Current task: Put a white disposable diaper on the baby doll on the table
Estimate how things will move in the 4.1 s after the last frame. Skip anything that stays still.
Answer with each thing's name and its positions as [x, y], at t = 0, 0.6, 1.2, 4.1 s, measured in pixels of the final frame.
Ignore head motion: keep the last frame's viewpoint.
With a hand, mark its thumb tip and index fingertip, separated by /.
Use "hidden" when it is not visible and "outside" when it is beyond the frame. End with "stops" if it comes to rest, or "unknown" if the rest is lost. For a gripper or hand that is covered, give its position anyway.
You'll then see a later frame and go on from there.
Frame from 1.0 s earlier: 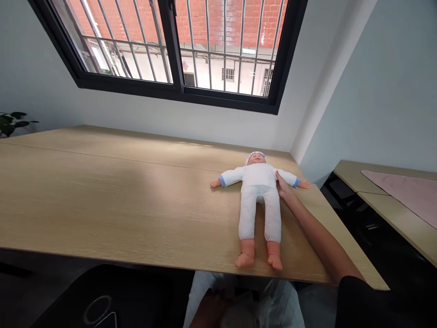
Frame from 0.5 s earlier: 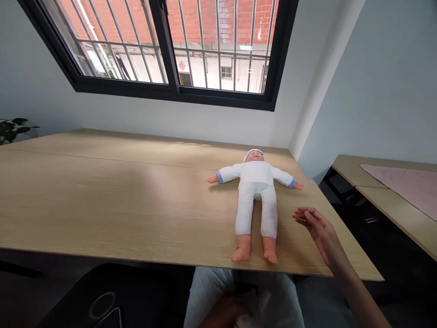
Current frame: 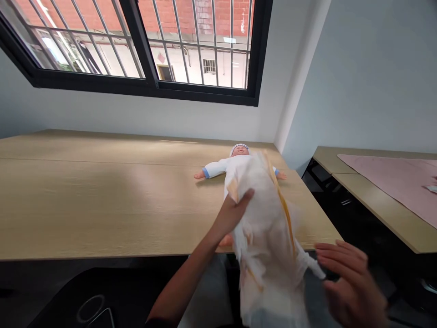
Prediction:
baby doll in white outfit: [234, 169] [234, 169] [234, 169] [240, 150]
white disposable diaper: [268, 239] [270, 188] [332, 231] [271, 218]
left hand: [253, 192]/[251, 189] [264, 161]/[263, 160] [256, 165]/[252, 171] [232, 141]/[251, 149]
right hand: [316, 281]/[312, 261] [275, 241]/[266, 233] [356, 236]/[379, 226] [257, 225]/[253, 200]

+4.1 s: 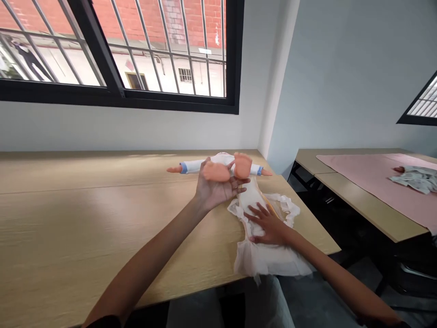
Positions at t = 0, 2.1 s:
white disposable diaper: [265, 232] [243, 226]
right hand: [251, 244]/[244, 215] [257, 190]/[253, 191]

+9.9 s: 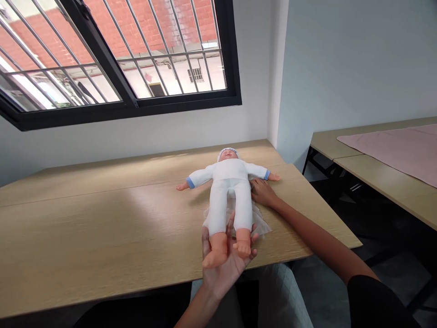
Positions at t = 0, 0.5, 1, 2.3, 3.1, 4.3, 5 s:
baby doll in white outfit: [231, 180] [228, 174] [229, 181] [221, 185] [221, 184] [225, 184] [225, 184]
white disposable diaper: [256, 217] [257, 211] [256, 215] [232, 216] [232, 213] [235, 218] [235, 198]
left hand: [207, 228]/[238, 214] [201, 196]/[240, 183] [218, 230]/[238, 233] [216, 233]/[212, 204] [216, 233]/[212, 202] [222, 221]/[229, 221] [219, 205]/[223, 205]
right hand: [249, 191]/[249, 185] [248, 191]/[251, 189] [250, 191]/[251, 187] [243, 227]/[244, 228] [247, 222]/[240, 222] [251, 222]/[251, 220] [254, 194]/[254, 196]

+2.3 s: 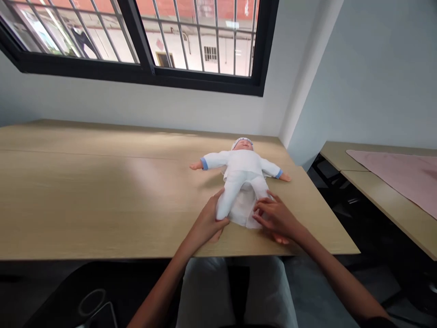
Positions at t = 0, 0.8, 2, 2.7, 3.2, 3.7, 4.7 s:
white disposable diaper: [244, 205] [243, 203] [249, 207] [252, 189] [247, 177] stops
left hand: [230, 218]/[227, 190] [229, 219]/[226, 188] [235, 208]/[242, 209] [237, 192]/[239, 193] [238, 167]/[233, 172] [244, 166]/[234, 166] [236, 171]/[230, 167]
right hand: [255, 218]/[255, 218] [257, 214]/[249, 212] [267, 214]/[264, 212] [271, 188]/[269, 190] [260, 161]/[258, 168] unknown

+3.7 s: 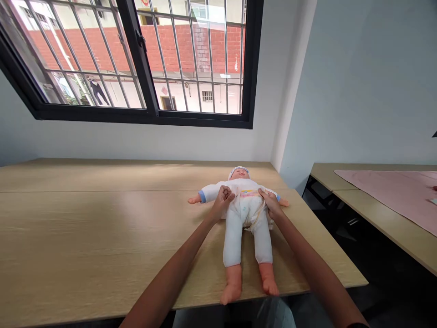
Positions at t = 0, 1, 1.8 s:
left hand: [238, 193]/[230, 193] [231, 198]/[226, 194] [231, 199]/[227, 198]

